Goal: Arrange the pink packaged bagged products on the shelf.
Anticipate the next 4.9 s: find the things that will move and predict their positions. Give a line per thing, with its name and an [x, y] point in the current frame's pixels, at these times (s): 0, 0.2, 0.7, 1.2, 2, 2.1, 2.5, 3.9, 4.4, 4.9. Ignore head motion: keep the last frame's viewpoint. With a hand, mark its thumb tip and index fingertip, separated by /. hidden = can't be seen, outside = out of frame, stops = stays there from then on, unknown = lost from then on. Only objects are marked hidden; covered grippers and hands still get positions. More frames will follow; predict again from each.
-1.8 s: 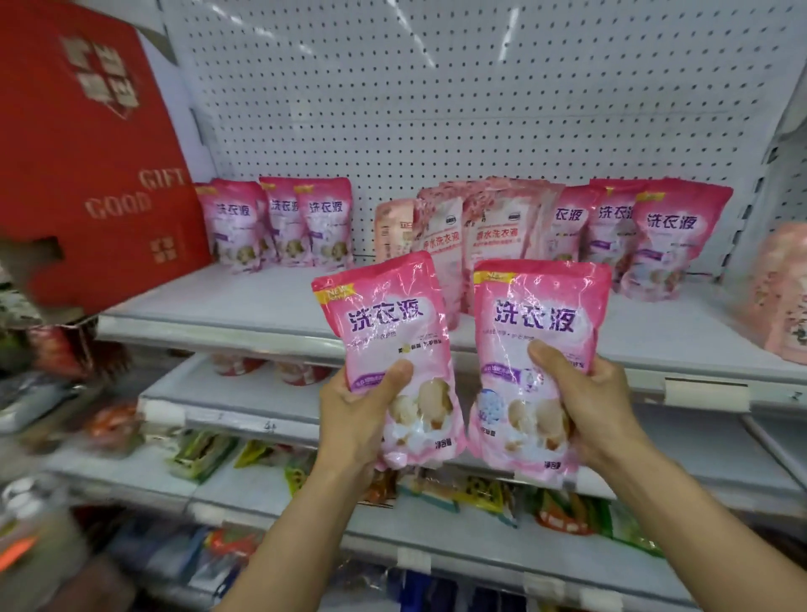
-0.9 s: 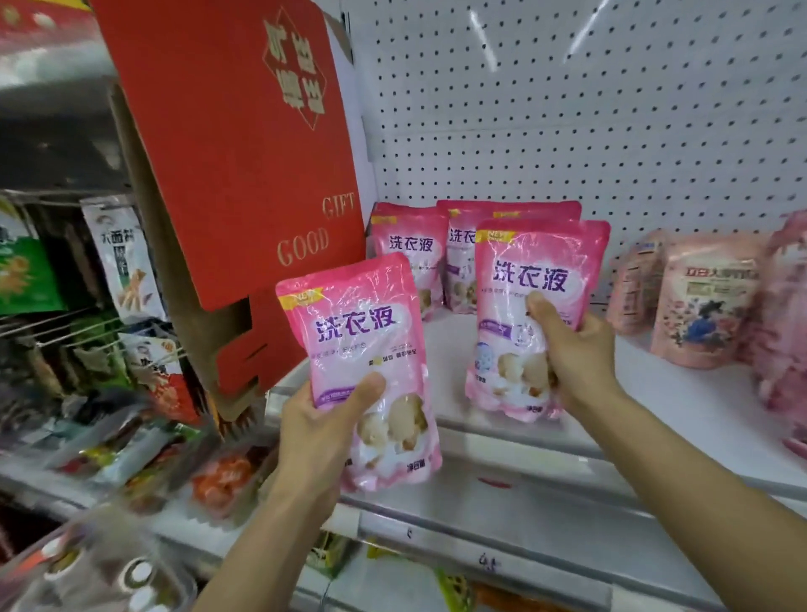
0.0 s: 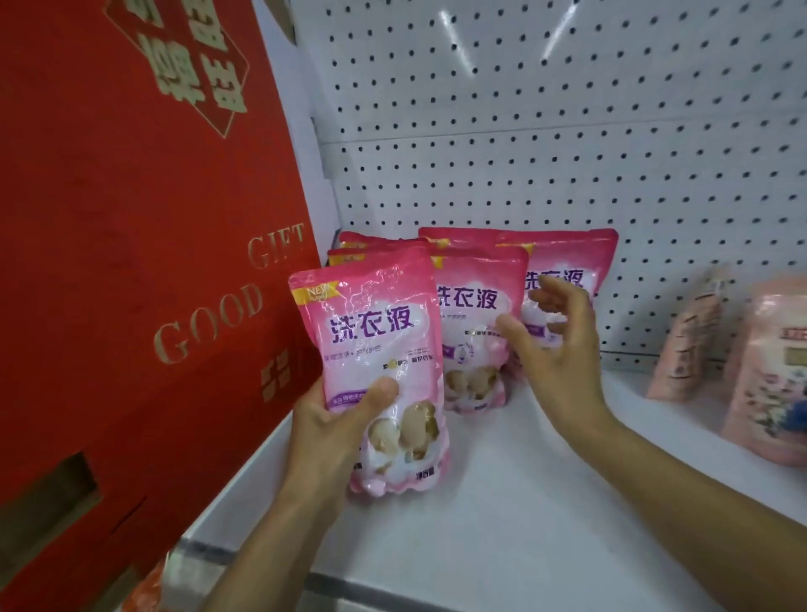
bright pink detergent pouch: [381, 368] [453, 371] [571, 355] [554, 337] stops
peach detergent pouch: [690, 338] [690, 338] [690, 338] [690, 338] [718, 337] [725, 346] [615, 402] hidden hidden outside
peach detergent pouch: [775, 376] [775, 376] [775, 376] [775, 376] [802, 383] [800, 383] [757, 444] hidden hidden hidden
left hand: [399, 386]/[382, 364] [463, 396]/[451, 358] [522, 402]/[500, 352] [522, 412]/[497, 345] [735, 379]/[713, 326] [762, 399]/[728, 338] [596, 402]/[580, 331] unknown
right hand: [498, 318]/[531, 282] [473, 365]/[478, 326] [585, 311]/[595, 307] [571, 311]/[578, 299] outside/[796, 290] outside/[797, 304] [730, 362]/[728, 353] unknown

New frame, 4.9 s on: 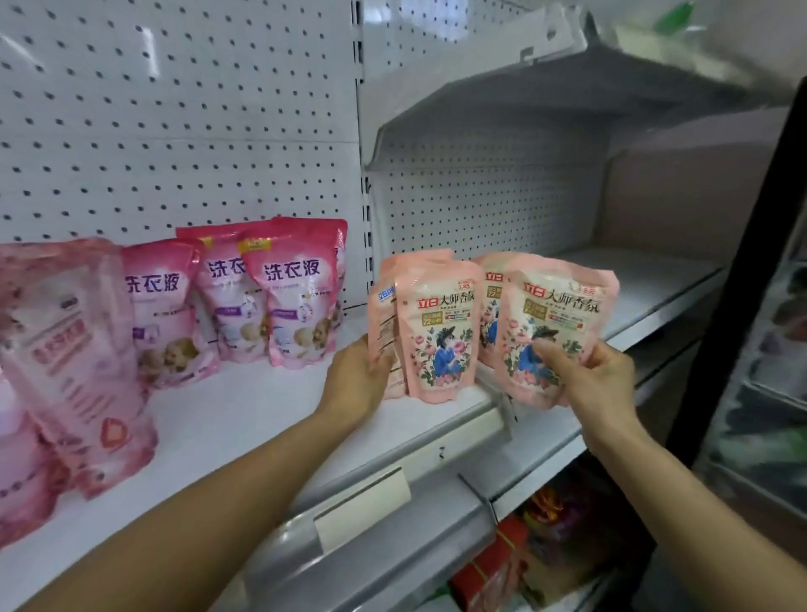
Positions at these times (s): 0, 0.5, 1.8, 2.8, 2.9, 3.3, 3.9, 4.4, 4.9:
peach detergent pouch: [550, 331] [509, 329] [489, 319] hidden hidden hidden hidden hidden hidden
bright pink detergent pouch: [296, 300] [296, 300] [267, 325] [1, 463] outside outside [19, 479] outside hidden
bright pink detergent pouch: [164, 313] [164, 313] [164, 313] [162, 311] [163, 311] [184, 332] [251, 363] [232, 466] hidden
left hand: [388, 349]/[393, 345] [402, 380]/[390, 352] [231, 295]/[223, 322] outside outside outside outside outside unknown
right hand: [538, 340]/[544, 330] [503, 353]/[509, 339] [306, 332]/[316, 280] [168, 299]/[191, 293] [162, 290]/[171, 295] [182, 314]/[214, 325] [250, 337]/[259, 363] [232, 430]/[235, 460] unknown

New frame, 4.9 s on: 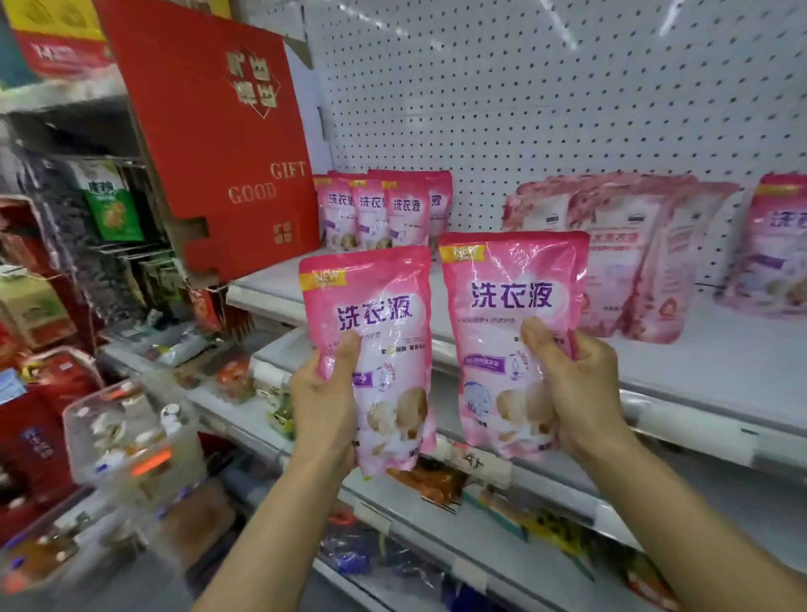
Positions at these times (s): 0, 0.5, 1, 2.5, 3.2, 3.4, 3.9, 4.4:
peach detergent pouch: hidden [529, 238] [529, 238] [529, 238] [529, 238] [531, 237] [480, 251] [433, 275]
bright pink detergent pouch: [375, 360] [246, 294] [307, 220] [304, 204] [319, 214] stops
bright pink detergent pouch: [513, 343] [362, 291] [383, 240] [358, 229] stops
left hand: [354, 334]/[368, 340] [229, 275]/[241, 280] [292, 204]/[302, 213] [314, 220]/[299, 196] [481, 221]/[482, 204] [517, 223]/[510, 216] [474, 229]/[479, 229] [429, 265]/[433, 260]
right hand: [527, 323]/[518, 328] [360, 270]/[355, 279] [380, 225]/[376, 241] [362, 236]/[370, 219] [510, 218]/[514, 202] [518, 228]/[522, 210] [496, 229]/[499, 198] [417, 316]/[447, 279]

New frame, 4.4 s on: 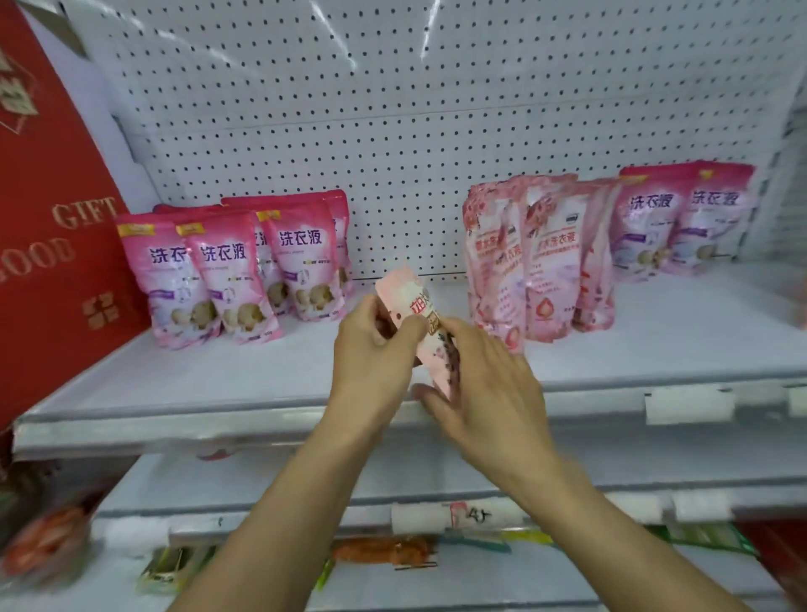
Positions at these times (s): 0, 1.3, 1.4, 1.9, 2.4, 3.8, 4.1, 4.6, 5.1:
peach detergent pouch: [422, 328] outside outside outside outside outside outside outside hidden
bright pink detergent pouch: hidden [676, 213] [676, 213] [676, 213] [642, 224] [655, 282] [635, 284] [649, 264] [469, 356]
bright pink detergent pouch: hidden [745, 211] [745, 211] [745, 211] [715, 212] [766, 259] [735, 265] [773, 254] [655, 332]
left hand: [424, 319]/[418, 309] [805, 318]/outside [802, 311]/outside [737, 236]/[733, 230] [645, 190]/[607, 188] [681, 256]/[658, 250] [698, 308]/[654, 288] [695, 282]/[683, 262] [514, 379]/[488, 363]
right hand: [417, 388]/[437, 329] outside outside outside [748, 164]/[728, 142] [777, 211]/[798, 165] [732, 282]/[730, 259] [760, 260]/[765, 255] [642, 343]/[639, 326]

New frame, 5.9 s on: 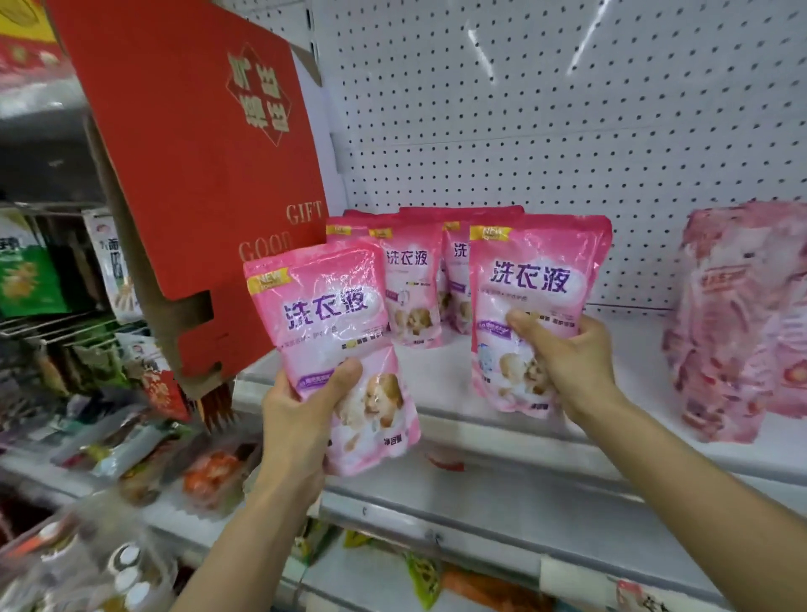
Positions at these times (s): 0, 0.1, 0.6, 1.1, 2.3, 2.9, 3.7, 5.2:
bright pink detergent pouch: [411, 284] [411, 284] [411, 284] [411, 284] [415, 285] [426, 294] [420, 295] [409, 300]
bright pink detergent pouch: [335, 356] [331, 328] [336, 276] [338, 286] [340, 283] [349, 283] [341, 284] [399, 279]
bright pink detergent pouch: [530, 315] [513, 298] [481, 289] [487, 293] [482, 285] stops
left hand: [357, 369]/[341, 348] [351, 344]/[337, 325] [350, 297]/[338, 280] [363, 330]/[310, 279] [355, 348]/[339, 295] [365, 347]/[346, 292] [364, 333]/[340, 288] [703, 412]/[633, 303]
right hand: [510, 316]/[520, 310] [493, 299]/[503, 292] [466, 288]/[474, 282] [457, 307]/[495, 290] [409, 309]/[419, 304] [431, 312]/[426, 314] [432, 310]/[422, 311] [785, 322]/[778, 307]

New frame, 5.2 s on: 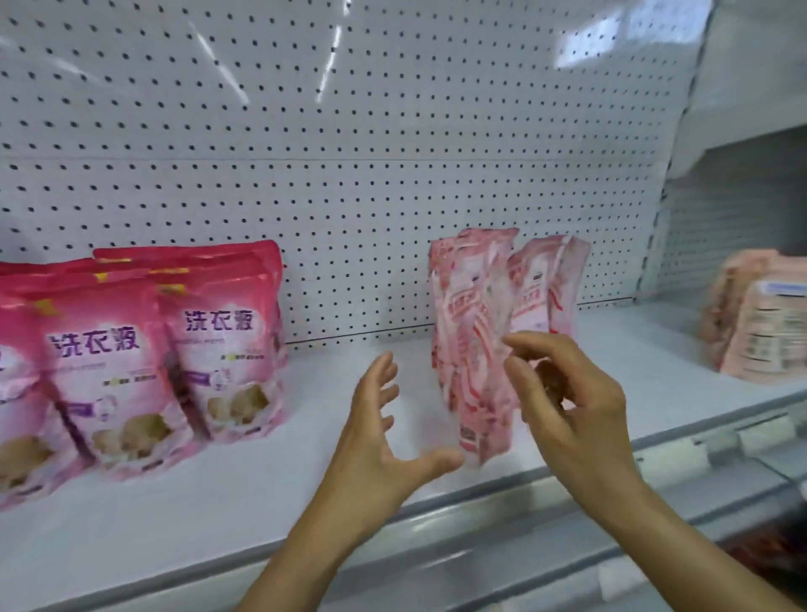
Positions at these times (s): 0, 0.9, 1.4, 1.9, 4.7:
pale pink floral detergent pouch: [444, 309] [444, 309] [452, 305] [398, 316] [447, 235]
pale pink floral detergent pouch: [464, 315] [539, 291] [544, 304] [544, 304] [458, 316]
pale pink floral detergent pouch: [488, 372] [603, 324] [617, 324] stops
left hand: [470, 460]/[392, 348] [637, 381]/[536, 309] [512, 282]/[453, 237] [387, 248]/[397, 268] [435, 284]/[453, 298]
right hand: [509, 356]/[501, 341] [654, 294]/[628, 278] [697, 192]/[673, 181] [507, 215]/[495, 208] [557, 277]/[554, 259]

